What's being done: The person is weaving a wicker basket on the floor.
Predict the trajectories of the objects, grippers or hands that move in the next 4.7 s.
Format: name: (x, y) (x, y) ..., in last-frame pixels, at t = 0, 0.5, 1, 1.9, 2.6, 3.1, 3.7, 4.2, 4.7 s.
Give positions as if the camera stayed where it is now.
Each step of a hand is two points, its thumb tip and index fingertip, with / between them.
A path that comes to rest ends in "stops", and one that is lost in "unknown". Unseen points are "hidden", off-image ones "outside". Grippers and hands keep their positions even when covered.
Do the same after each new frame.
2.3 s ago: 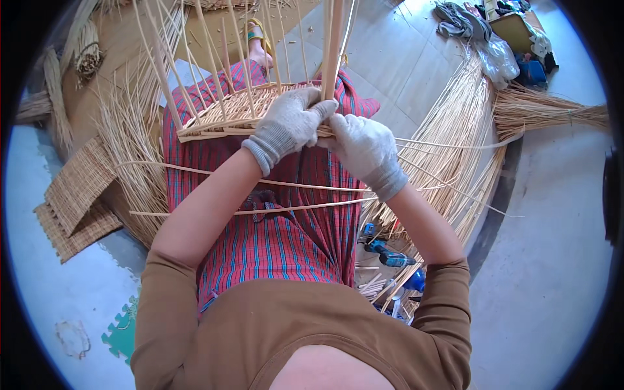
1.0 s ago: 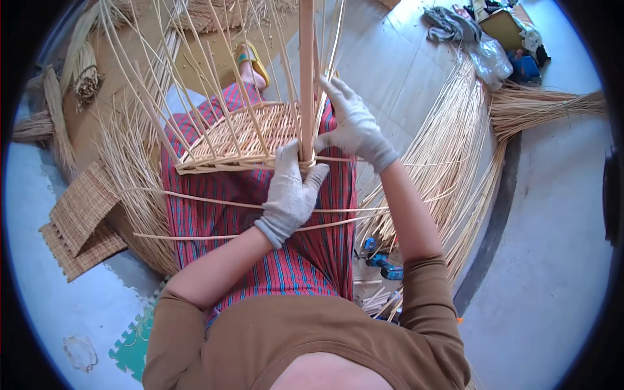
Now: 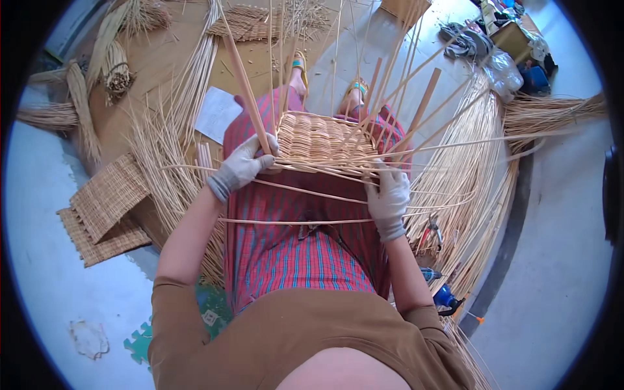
left hand: (273, 163)/(276, 151) (288, 159)/(286, 153) (288, 154)/(291, 145) (284, 162)/(288, 151) (292, 159)/(293, 155) (295, 163)/(291, 156) (307, 156)/(286, 159) (303, 152)/(284, 161) (302, 149)/(285, 158)
right hand: (368, 180)/(375, 164) (268, 45)/(269, 47) (437, 161)/(427, 158) (343, 190)/(344, 183) (372, 112)/(434, 84) (389, 124)/(369, 137) (286, 98)/(279, 94) (361, 140)/(385, 132) (373, 98)/(393, 63)

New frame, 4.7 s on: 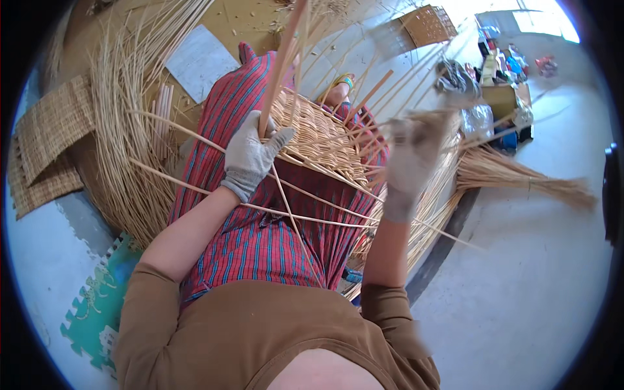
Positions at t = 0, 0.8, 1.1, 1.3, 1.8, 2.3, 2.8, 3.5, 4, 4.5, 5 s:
unfinished wicker basket: (316, 138) (313, 134) (313, 134) (316, 134) (311, 134) (312, 136) (311, 135) (308, 133) (302, 129) (306, 137) (312, 132)
long single wicker strand: (278, 213) (278, 213) (278, 213) (278, 213) (278, 213) (278, 213) (278, 213) (278, 213) (278, 213) (349, 194) (421, 210)
left hand: (293, 132)/(268, 134) (290, 140)/(272, 110) (299, 159)/(317, 129) (302, 152)/(318, 129) (295, 155)/(311, 142) (293, 155)/(305, 144) (301, 152)/(305, 149) (303, 153)/(335, 139) (303, 148)/(332, 130) (332, 184)/(338, 133) (304, 158)/(333, 139)
right hand: (401, 121)/(436, 102) (312, 41)/(308, 54) (304, 49)/(302, 56) (313, 121)/(301, 104) (357, 222)/(373, 200) (360, 184)/(352, 173) (414, 137)/(444, 133) (340, 108)/(348, 102) (324, 174)/(338, 166) (385, 222)/(385, 214) (381, 189)/(361, 172)

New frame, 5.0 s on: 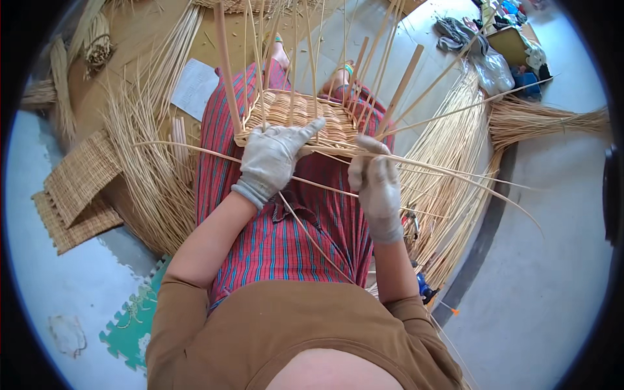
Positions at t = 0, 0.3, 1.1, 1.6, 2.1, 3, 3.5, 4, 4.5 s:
long single wicker strand: (424, 166) (434, 184) (385, 182) hidden hidden hidden hidden hidden hidden
left hand: (301, 148)/(322, 121) (304, 155)/(312, 134) (308, 172)/(308, 157) (303, 146)/(316, 136) (304, 144)/(317, 135) (316, 142)/(347, 122) (318, 141)/(344, 112) (330, 141)/(340, 114) (332, 145)/(339, 118)
right hand: (377, 155)/(356, 145) (449, 184)/(430, 171) (354, 168)/(339, 162) (407, 116)/(417, 72) (424, 106)/(492, 90) (403, 152)/(417, 146) (324, 149)/(345, 143) (386, 162)/(369, 166) (347, 78)/(365, 29)

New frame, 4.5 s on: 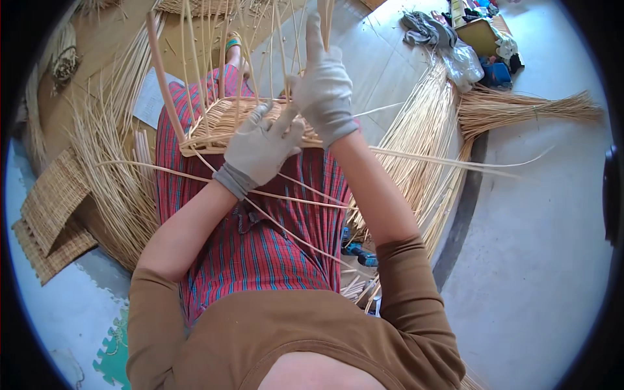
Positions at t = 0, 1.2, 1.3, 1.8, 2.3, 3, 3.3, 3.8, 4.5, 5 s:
unfinished wicker basket: (250, 123) (241, 116) (241, 116) (251, 119) (256, 115) (249, 115) (242, 122) (279, 142) (269, 131) (272, 129)
left hand: (293, 150)/(299, 121) (288, 124)/(291, 105) (290, 119)/(290, 97) (312, 124)/(307, 127) (301, 151)/(305, 131) (321, 153)/(299, 119) (292, 143)/(285, 132) (241, 195)/(244, 183) (228, 153)/(224, 145) (216, 145)/(221, 134)
right hand: (307, 79)/(326, 25) (315, 123)/(330, 108) (314, 127)/(328, 112) (320, 148)/(321, 140) (341, 148)/(339, 137) (306, 117)/(311, 56) (306, 127)/(314, 68) (322, 176)/(340, 149) (225, 13)/outside (370, 182)/(352, 175)

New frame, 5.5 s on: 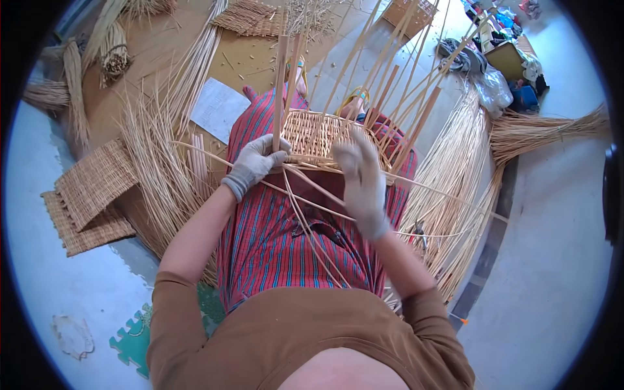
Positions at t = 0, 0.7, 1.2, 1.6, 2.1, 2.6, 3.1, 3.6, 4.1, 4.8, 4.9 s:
unfinished wicker basket: (330, 140) (331, 142) (326, 144) (326, 141) (327, 144) (317, 142) stops
left hand: (286, 155)/(288, 148) (291, 152)/(289, 147) (305, 150)/(287, 149) (301, 147)/(286, 151) (300, 150)/(280, 146) (297, 146)/(275, 146) (300, 149)/(275, 145) (303, 182)/(303, 153) (314, 166)/(320, 156) (314, 154)/(320, 147) (313, 153)/(318, 147)
right hand: (341, 156)/(343, 137) (303, 146)/(308, 145) (305, 156)/(306, 149) (346, 145)/(369, 136) (358, 112)/(370, 97) (323, 116)/(339, 79) (313, 146)/(316, 138) (313, 139)/(319, 140) (375, 163)/(380, 155) (325, 106)/(315, 68) (320, 121)/(314, 76)

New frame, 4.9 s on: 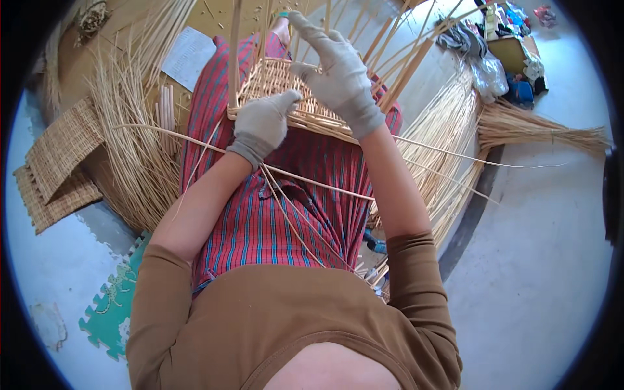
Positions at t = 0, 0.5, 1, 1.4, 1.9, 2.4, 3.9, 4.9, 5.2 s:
unfinished wicker basket: (297, 97) (299, 97) (295, 96) (293, 96) (298, 97) (296, 94) (301, 94) (298, 85) (300, 85)
left hand: (290, 106)/(296, 99) (278, 121)/(302, 91) (285, 120)/(305, 95) (304, 124)/(317, 112) (307, 129)/(328, 96) (326, 127)/(352, 112) (328, 123)/(355, 101) (345, 112)/(350, 92) (344, 118)/(348, 99)
right hand: (302, 69)/(301, 17) (321, 105)/(332, 79) (320, 102)/(326, 96) (331, 68)/(332, 73) (361, 77)/(384, 43) (382, 71)/(383, 66) (388, 89)/(416, 51) (359, 123)/(375, 96) (357, 126)/(371, 112)

